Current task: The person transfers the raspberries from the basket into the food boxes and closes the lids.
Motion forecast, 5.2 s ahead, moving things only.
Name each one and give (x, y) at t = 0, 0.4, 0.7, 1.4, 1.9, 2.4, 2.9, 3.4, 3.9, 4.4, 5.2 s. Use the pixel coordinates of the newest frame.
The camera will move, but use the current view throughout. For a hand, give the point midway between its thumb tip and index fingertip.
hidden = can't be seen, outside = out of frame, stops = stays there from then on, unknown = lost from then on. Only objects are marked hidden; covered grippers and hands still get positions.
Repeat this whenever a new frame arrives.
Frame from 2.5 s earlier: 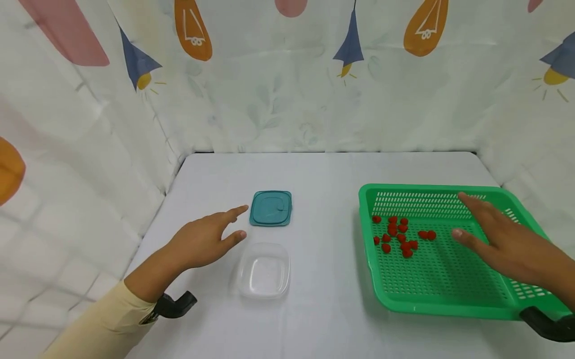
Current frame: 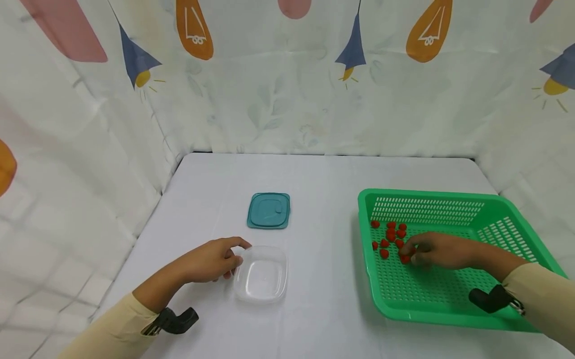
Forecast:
red raspberry: (405, 259) (405, 259) (405, 259) (401, 248) (398, 236) (387, 226) (365, 222) (337, 225) (316, 230) (298, 240) (278, 256)
right hand: (403, 261) (399, 262) (397, 263) (398, 252) (395, 236) (381, 227) (360, 223) (331, 226) (310, 231) (290, 242) (266, 257)

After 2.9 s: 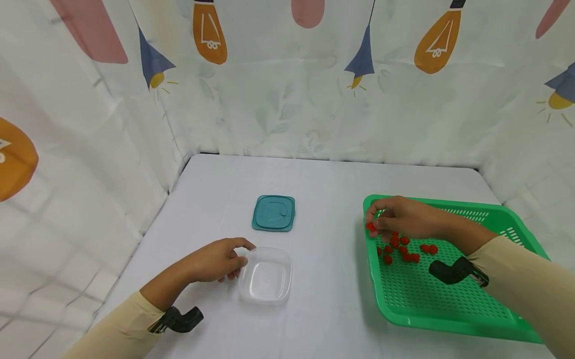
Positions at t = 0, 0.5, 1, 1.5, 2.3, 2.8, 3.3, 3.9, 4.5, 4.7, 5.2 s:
red raspberry: (371, 226) (343, 228) (322, 232) (304, 242) (283, 257) (265, 276) stops
right hand: (366, 227) (338, 229) (316, 233) (297, 243) (273, 258) (279, 251) (319, 226) (366, 223) (379, 237) (382, 241) (382, 245)

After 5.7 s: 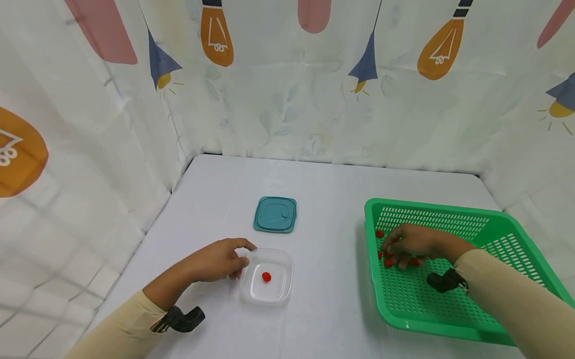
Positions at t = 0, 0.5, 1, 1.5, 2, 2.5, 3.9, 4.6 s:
red raspberry: (387, 253) (388, 243) (384, 225) (369, 217) (345, 216) (317, 225) (265, 297) (265, 297)
right hand: (380, 252) (382, 241) (378, 225) (362, 218) (338, 215) (308, 224) (276, 248) (325, 220)

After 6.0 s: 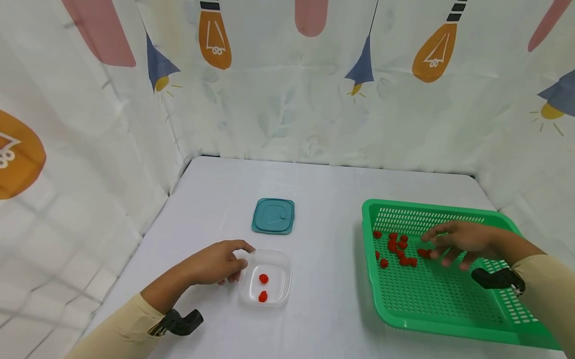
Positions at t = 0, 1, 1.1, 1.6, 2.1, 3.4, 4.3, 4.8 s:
red raspberry: (429, 254) (429, 254) (430, 253) (425, 232) (411, 215) (331, 218) (289, 254) (255, 290)
right hand: (425, 244) (425, 253) (425, 253) (420, 233) (407, 215) (325, 218) (280, 253) (274, 261)

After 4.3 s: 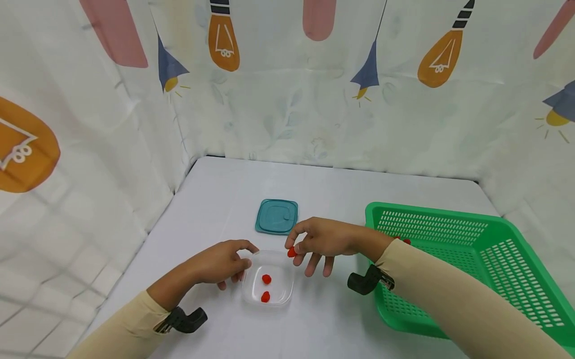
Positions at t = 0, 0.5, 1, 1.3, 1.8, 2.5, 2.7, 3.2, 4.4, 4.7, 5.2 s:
red raspberry: (292, 252) (257, 287) stops
red raspberry: (424, 254) (424, 254) (424, 254) (424, 254) (424, 254) (424, 254) (424, 254) (423, 253) (416, 225) (409, 215) (387, 212)
right hand: (283, 252) (277, 260) (305, 243) (333, 232) (382, 227) (412, 243) (414, 247) (418, 251) (410, 224) (404, 215) (380, 213)

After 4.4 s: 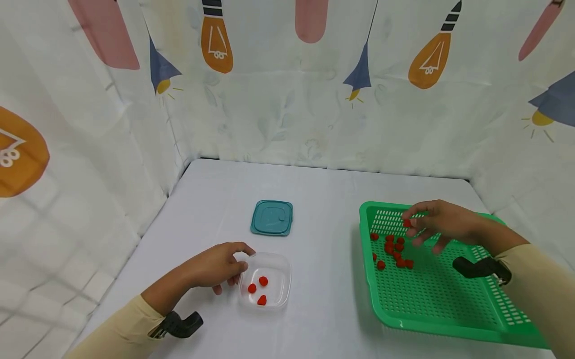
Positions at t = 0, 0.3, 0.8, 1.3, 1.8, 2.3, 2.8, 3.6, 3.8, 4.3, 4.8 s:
red raspberry: (408, 223) (402, 214) (380, 211) (343, 222) (315, 235) (296, 254) (283, 270) (276, 301) stops
right hand: (402, 223) (397, 214) (373, 212) (336, 222) (307, 237) (286, 255) (271, 264) (319, 238) (338, 233) (382, 235) (404, 253)

